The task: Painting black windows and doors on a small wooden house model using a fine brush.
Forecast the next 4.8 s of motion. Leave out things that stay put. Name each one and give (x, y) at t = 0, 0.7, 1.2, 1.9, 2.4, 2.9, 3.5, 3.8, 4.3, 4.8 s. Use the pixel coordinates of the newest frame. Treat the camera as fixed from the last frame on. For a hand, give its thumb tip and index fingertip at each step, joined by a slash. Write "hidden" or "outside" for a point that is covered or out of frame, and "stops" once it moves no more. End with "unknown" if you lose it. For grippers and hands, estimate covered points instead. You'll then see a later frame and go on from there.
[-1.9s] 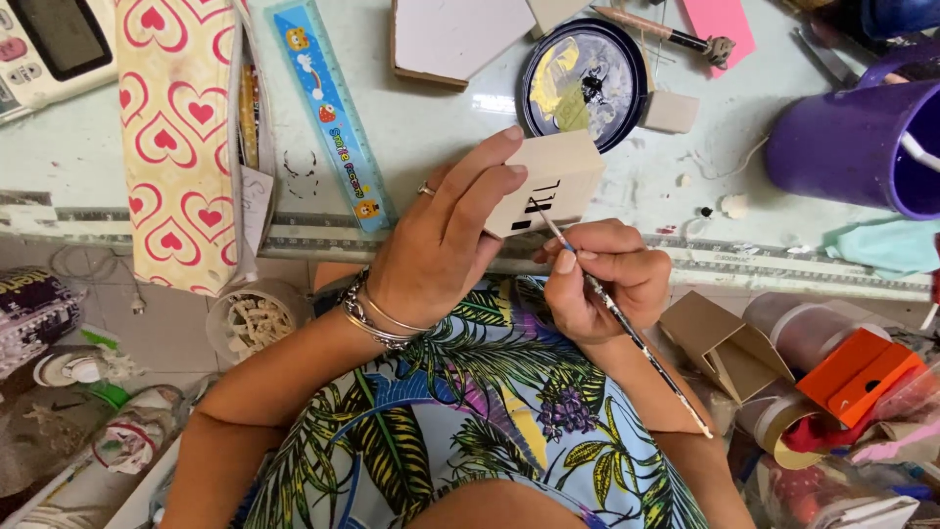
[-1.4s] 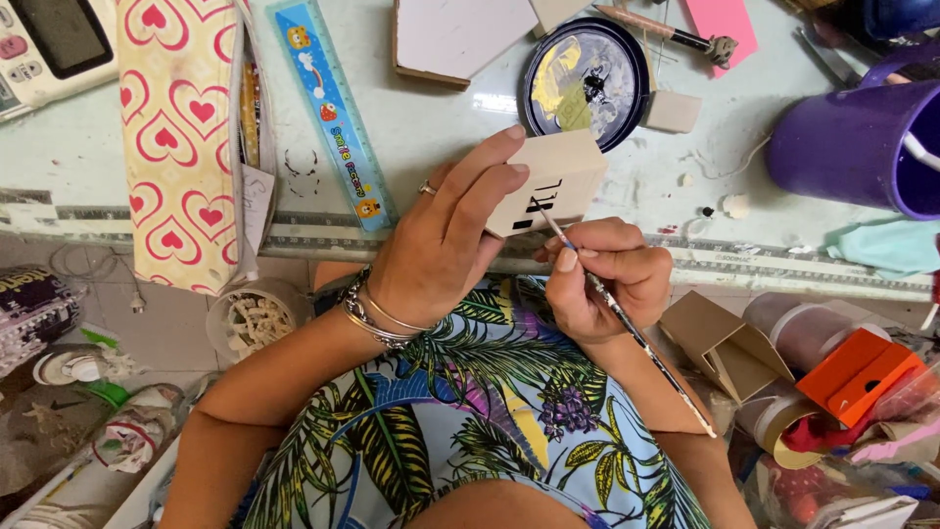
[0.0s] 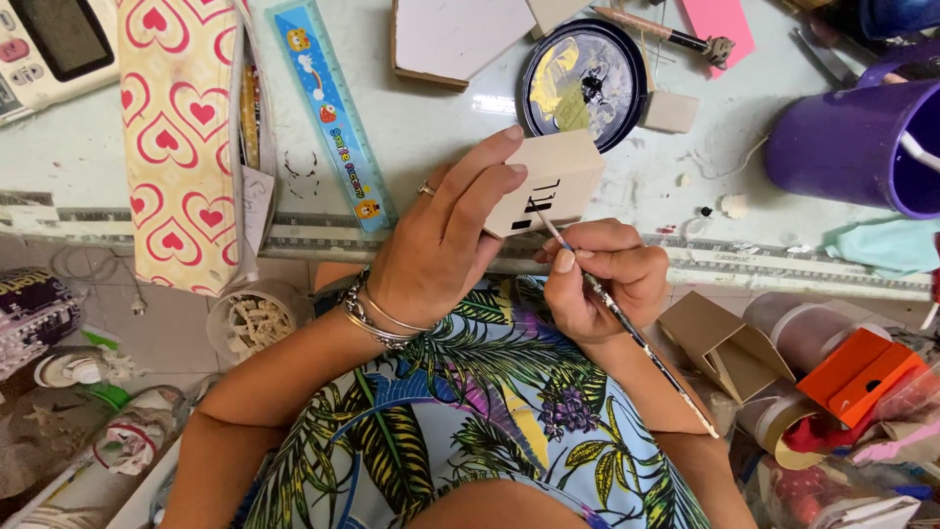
right hand: (564, 252)/(598, 266) (565, 251)/(597, 265) (568, 253)/(600, 266) (575, 249)/(605, 264) (586, 248)/(615, 266) (574, 256)/(605, 272) (571, 259)/(602, 272) (571, 253)/(602, 269) (565, 258)/(598, 268) (573, 251)/(604, 267)

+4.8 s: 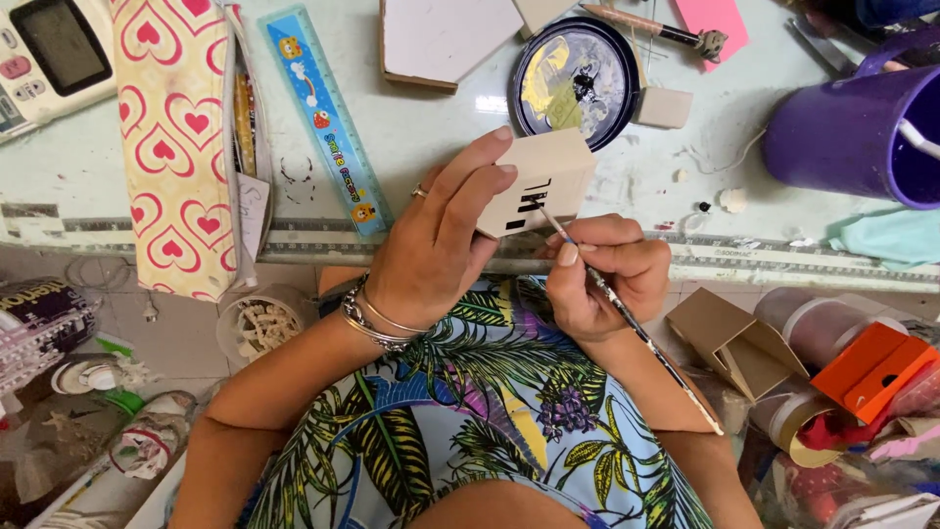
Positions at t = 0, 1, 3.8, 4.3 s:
small cream wooden house model: (538, 181) (489, 198) (557, 191) (547, 188)
fine black paintbrush: (629, 317) outside hidden (735, 186)
left hand: (480, 211)/(506, 171) (454, 229)/(456, 197) (500, 214)/(530, 181) (492, 219)/(516, 181)
right hand: (568, 248)/(600, 263) outside outside (669, 143)/(665, 140)

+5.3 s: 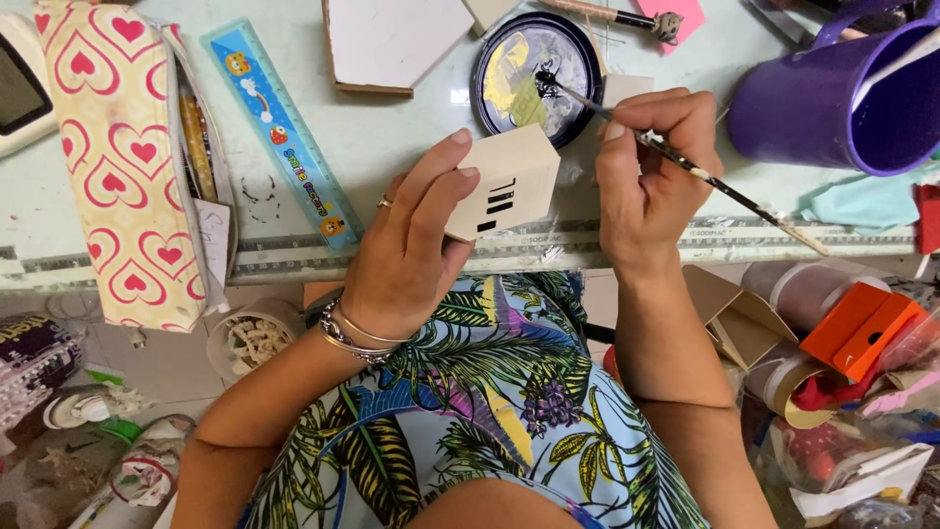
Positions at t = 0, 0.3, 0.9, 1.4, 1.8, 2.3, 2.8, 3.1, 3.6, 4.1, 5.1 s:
fine black paintbrush: (686, 165) (678, 165) (680, 163) (679, 165) (687, 163) (688, 164) (685, 163) (681, 160) (685, 166) (673, 308) (587, 302)
right hand: (617, 119)/(617, 120) (613, 120)/(609, 119) (611, 117)/(610, 120) (612, 117)/(609, 119) (621, 115)/(620, 115) (619, 118)/(620, 118) (622, 118)/(619, 117) (618, 116)/(616, 111) (622, 124)/(618, 122) (600, 241)/(630, 246) (535, 250)/(558, 254)

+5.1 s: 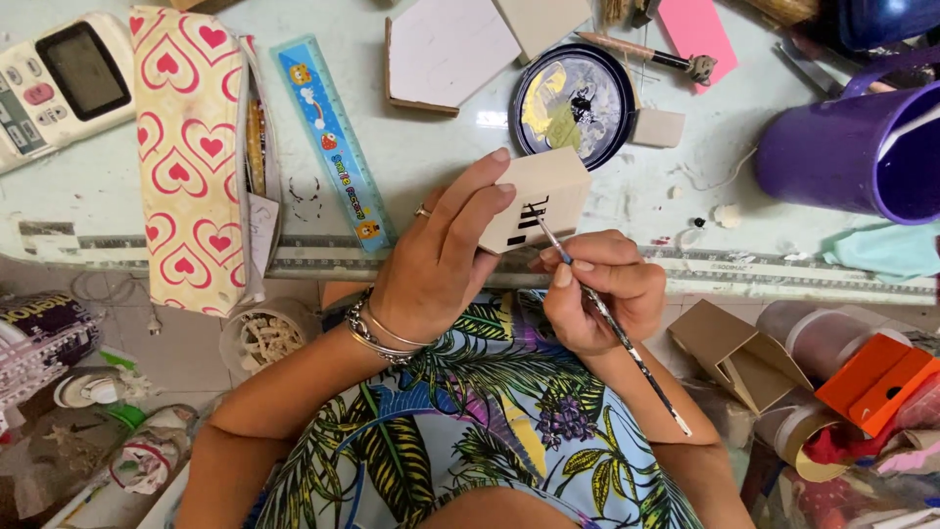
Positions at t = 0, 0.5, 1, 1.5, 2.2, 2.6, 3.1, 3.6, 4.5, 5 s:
right hand: (565, 268)/(586, 274) (559, 268)/(575, 269) (558, 265)/(577, 270) (559, 272)/(578, 275) (561, 267)/(576, 267) (565, 265)/(580, 268) (574, 261)/(594, 269) (582, 261)/(605, 270) (582, 262)/(605, 275) (571, 266)/(597, 273)

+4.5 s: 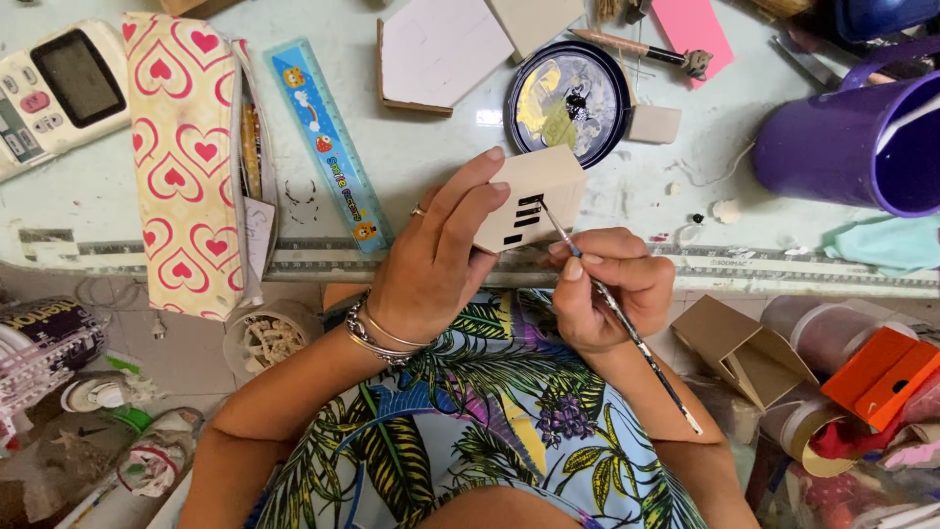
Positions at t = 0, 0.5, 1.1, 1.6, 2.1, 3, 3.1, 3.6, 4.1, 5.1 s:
right hand: (577, 259)/(601, 272) (566, 263)/(592, 270) (576, 259)/(598, 271) (581, 257)/(603, 268) (580, 259)/(604, 271) (560, 267)/(588, 273) (560, 267)/(584, 272) (557, 265)/(577, 271) (577, 274)/(596, 281) (554, 269)/(567, 278)

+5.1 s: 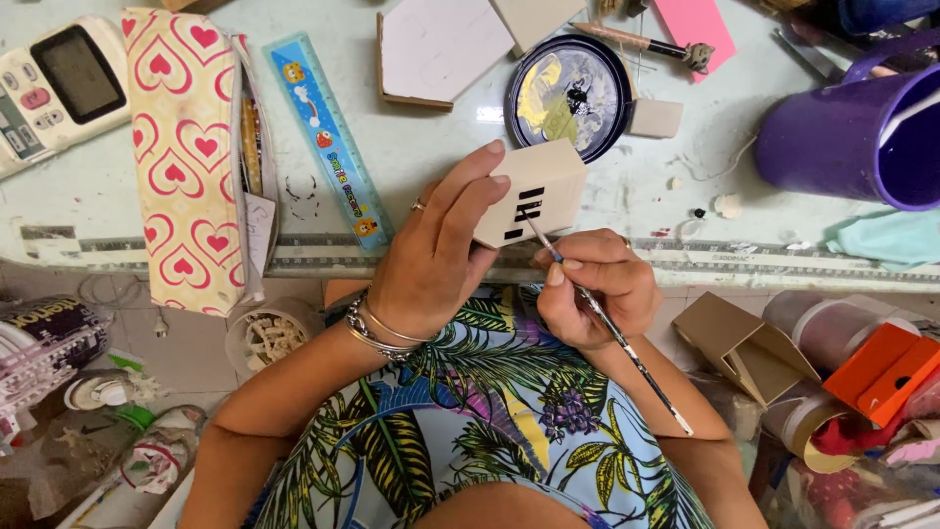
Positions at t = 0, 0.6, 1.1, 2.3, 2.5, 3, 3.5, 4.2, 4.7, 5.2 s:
right hand: (554, 264)/(567, 273) (558, 261)/(577, 269) (565, 259)/(586, 269) (551, 263)/(565, 274) (556, 263)/(578, 272) (566, 258)/(588, 271) (573, 257)/(600, 273) (569, 262)/(591, 271) (576, 255)/(601, 273) (575, 258)/(599, 276)

